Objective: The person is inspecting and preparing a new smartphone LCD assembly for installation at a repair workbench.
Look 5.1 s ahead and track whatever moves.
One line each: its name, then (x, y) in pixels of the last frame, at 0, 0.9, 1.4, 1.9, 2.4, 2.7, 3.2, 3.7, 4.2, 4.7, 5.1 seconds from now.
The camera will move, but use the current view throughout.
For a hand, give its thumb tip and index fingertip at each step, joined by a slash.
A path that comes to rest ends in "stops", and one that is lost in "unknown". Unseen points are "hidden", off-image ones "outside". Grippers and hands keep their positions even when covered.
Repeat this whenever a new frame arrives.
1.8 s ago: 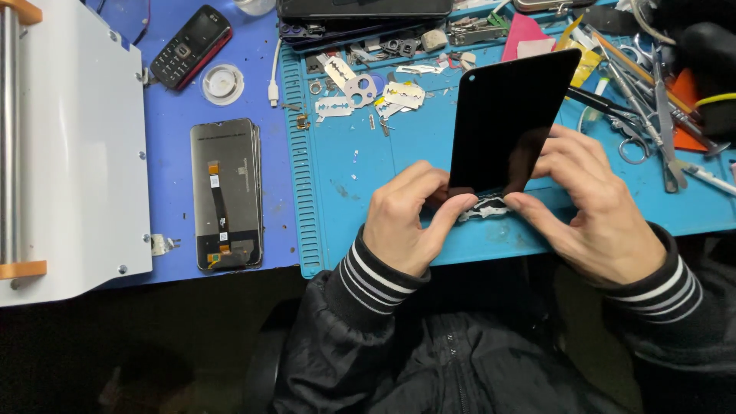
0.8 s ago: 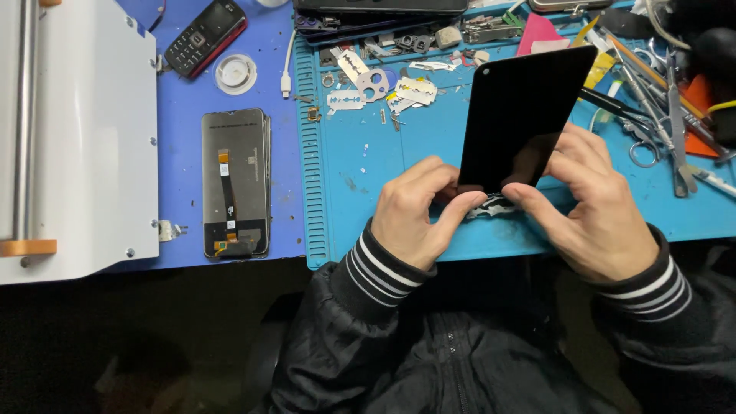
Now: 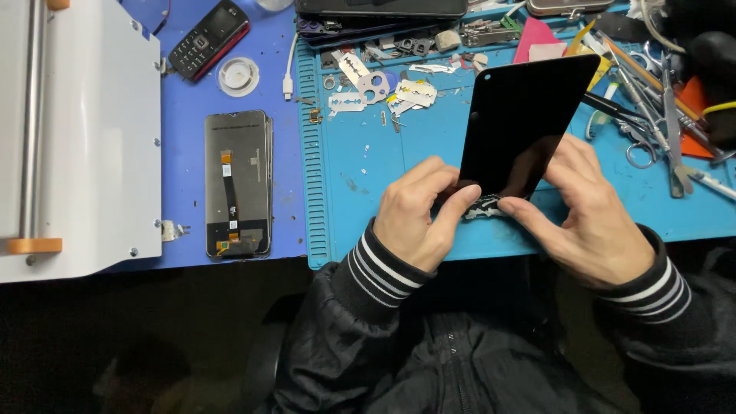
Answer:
left hand: (474, 186)/(460, 200) (474, 188)/(464, 195) (475, 188)/(457, 201) (475, 188)/(461, 200) (474, 189)/(459, 199) (472, 188)/(455, 200) (468, 189)/(452, 202) (469, 189)/(453, 204) (469, 188)/(462, 195) (487, 199)/(473, 193) (500, 195)/(487, 194)
right hand: (506, 202)/(507, 169) (503, 191)/(518, 157) (497, 190)/(507, 165) (510, 195)/(513, 156) (498, 212)/(506, 176) (490, 198)/(508, 160) (490, 193)/(508, 173) (485, 193)/(505, 169) (513, 190)/(520, 175) (513, 187)/(528, 184) (517, 187)/(529, 184)

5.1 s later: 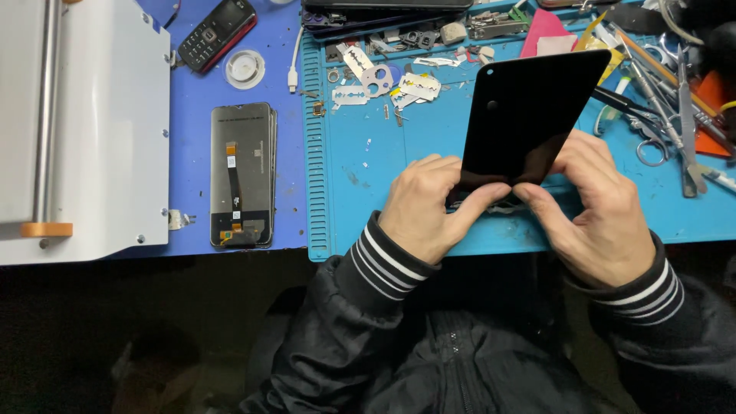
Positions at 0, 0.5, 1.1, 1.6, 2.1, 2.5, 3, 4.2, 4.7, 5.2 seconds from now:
left hand: (505, 189)/(493, 188) (507, 197)/(497, 188) (513, 205)/(500, 174) (495, 210)/(485, 182) (477, 202)/(464, 201) (482, 198)/(472, 188) (492, 195)/(485, 175) (481, 196)/(471, 188) (500, 194)/(482, 174) (495, 190)/(472, 183)

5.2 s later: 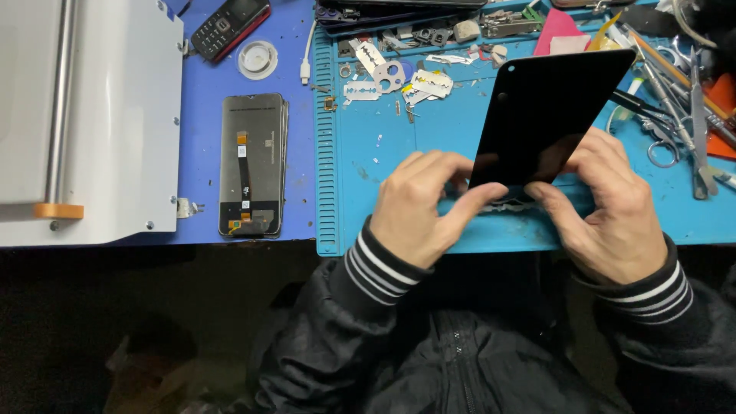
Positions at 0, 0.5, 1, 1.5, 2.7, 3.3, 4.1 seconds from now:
left hand: (502, 191)/(478, 183) (492, 224)/(477, 187) (469, 216)/(467, 191) (480, 195)/(469, 189) (425, 204)/(471, 186) (480, 175)/(473, 172) (477, 177)/(474, 174)
right hand: (536, 182)/(549, 174) (536, 183)/(552, 177) (535, 182)/(550, 173) (534, 184)/(557, 171) (532, 185)/(547, 178) (511, 188)/(528, 158) (499, 194)/(518, 156)

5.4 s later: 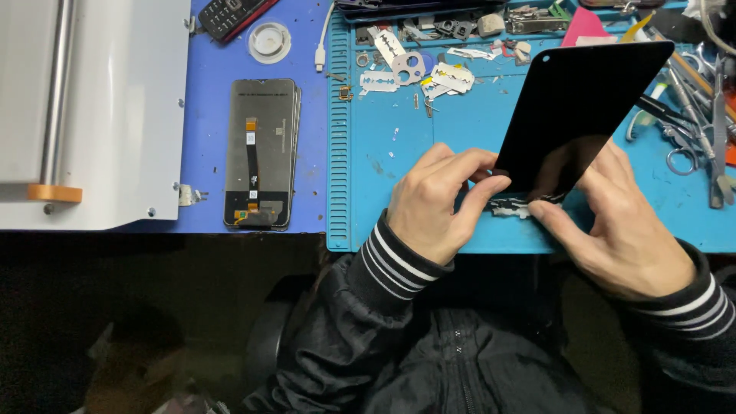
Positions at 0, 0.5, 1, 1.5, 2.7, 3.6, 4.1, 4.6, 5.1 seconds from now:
right hand: (537, 206)/(543, 189) (537, 204)/(543, 178) (543, 203)/(549, 171) (540, 202)/(556, 181) (556, 206)/(552, 171) (553, 199)/(569, 180) (552, 191)/(574, 179) (549, 192)/(572, 182) (557, 209)/(573, 183)

